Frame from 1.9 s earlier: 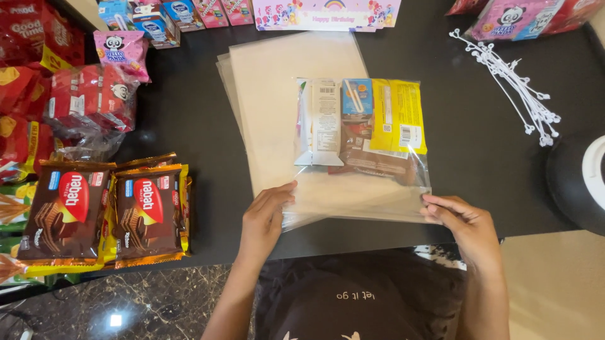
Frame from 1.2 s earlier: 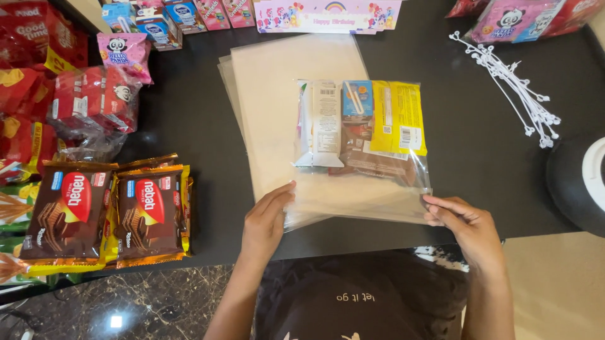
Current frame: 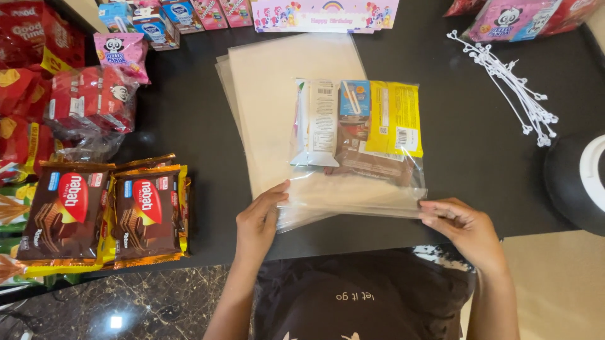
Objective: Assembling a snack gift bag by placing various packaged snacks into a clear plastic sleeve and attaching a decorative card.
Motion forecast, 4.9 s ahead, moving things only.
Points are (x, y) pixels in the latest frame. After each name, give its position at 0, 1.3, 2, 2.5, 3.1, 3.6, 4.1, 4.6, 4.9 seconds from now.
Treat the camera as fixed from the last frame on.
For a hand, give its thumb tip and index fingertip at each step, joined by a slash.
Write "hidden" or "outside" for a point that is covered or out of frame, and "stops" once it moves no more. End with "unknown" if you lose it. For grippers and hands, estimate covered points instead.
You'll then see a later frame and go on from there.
left hand: (276, 204)/(288, 200) (285, 189)/(288, 195) (289, 186)/(286, 201) (272, 184)/(290, 197) (288, 198)/(289, 191) (288, 200)/(290, 192) (275, 201)/(290, 192) (288, 198)/(293, 199) (286, 193)/(293, 197)
right hand: (425, 218)/(421, 207) (428, 198)/(420, 201) (427, 200)/(421, 200) (430, 215)/(422, 203) (428, 210)/(425, 202) (431, 211)/(424, 202) (431, 216)/(424, 205) (428, 207)/(423, 206) (426, 203)/(425, 202)

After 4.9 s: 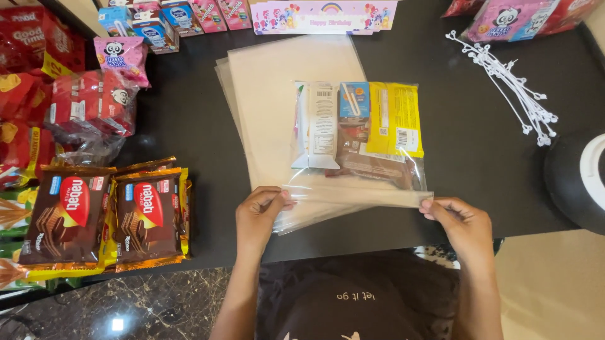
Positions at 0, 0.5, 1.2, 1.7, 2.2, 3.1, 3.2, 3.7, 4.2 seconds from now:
clear plastic bag filled with snacks: (356, 146) (357, 146) (357, 145) (357, 145) (358, 143) (356, 142) (356, 143) (355, 140) (376, 94)
left hand: (286, 195)/(293, 198) (293, 194)/(290, 202) (293, 190)/(278, 192) (293, 187)/(278, 193) (292, 191)/(279, 191) (347, 201)/(350, 189) (352, 194)/(351, 190) (349, 183)/(348, 184) (346, 106)/(367, 86)
right hand: (425, 204)/(425, 202) (427, 205)/(427, 201) (424, 203)/(430, 201) (363, 208)/(367, 199) (362, 200)/(357, 191) (363, 193)/(360, 190) (363, 192)/(360, 188) (387, 187)/(379, 184) (430, 98)/(420, 96)

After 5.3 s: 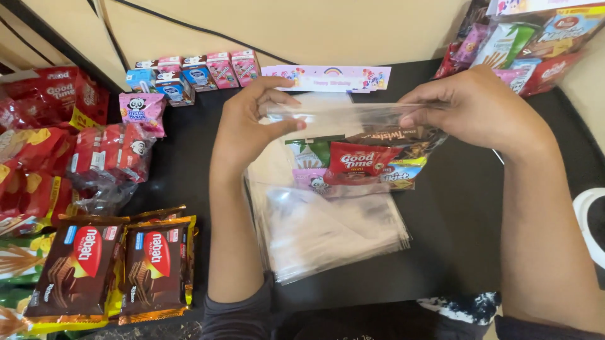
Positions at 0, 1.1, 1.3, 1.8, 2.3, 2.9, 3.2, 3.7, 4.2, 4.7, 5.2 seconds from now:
clear plastic bag filled with snacks: (357, 151) (367, 164) (371, 162) (371, 147) (359, 152) (360, 155) (360, 157) (360, 152) stops
pink Happy Birthday header card: (327, 79) (327, 79) (327, 75) (361, 45) (379, 93) (370, 105) (374, 112) (380, 106) stops
left hand: (305, 126)/(294, 89) (321, 150)/(311, 142) (323, 152)/(316, 143) (326, 134)/(315, 132) (319, 120)/(319, 112) (310, 129)/(301, 106) (308, 127)/(301, 114) (310, 127)/(304, 107) (300, 125)/(298, 103) (276, 111)/(280, 109) (273, 109)/(281, 106)
right hand: (407, 122)/(398, 114) (408, 91)/(410, 73) (381, 84)/(385, 63) (417, 60)/(424, 47) (480, 108)/(497, 76) (459, 120)/(468, 91) (462, 122)/(472, 98) (468, 116)/(469, 99) (467, 112)/(467, 97) stops

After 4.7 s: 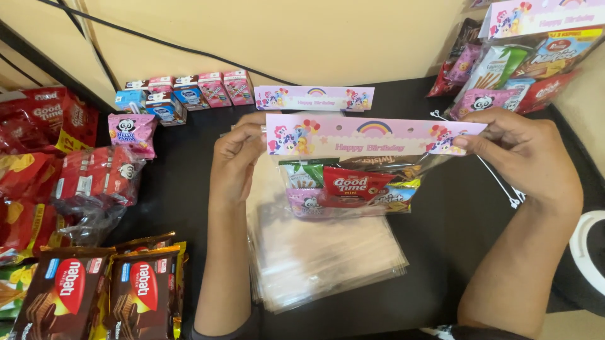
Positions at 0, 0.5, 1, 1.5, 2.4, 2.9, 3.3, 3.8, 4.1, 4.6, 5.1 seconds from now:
left hand: (266, 139)/(270, 137) (263, 137)/(271, 133) (263, 139)/(268, 133) (262, 138)/(256, 124) (264, 136)/(260, 136) (294, 140)/(268, 133) (304, 153)/(293, 129) (307, 147)/(300, 141) (307, 150)/(298, 140) (305, 145)/(299, 140) (304, 143)/(300, 139)
right hand: (462, 139)/(461, 122) (460, 137)/(461, 123) (461, 141)/(462, 122) (459, 139)/(460, 124) (454, 138)/(458, 121) (454, 136)/(459, 121) (454, 141)/(457, 125) (452, 144)/(457, 126) (451, 144)/(457, 125) (451, 145)/(449, 113) (480, 135)/(488, 98)

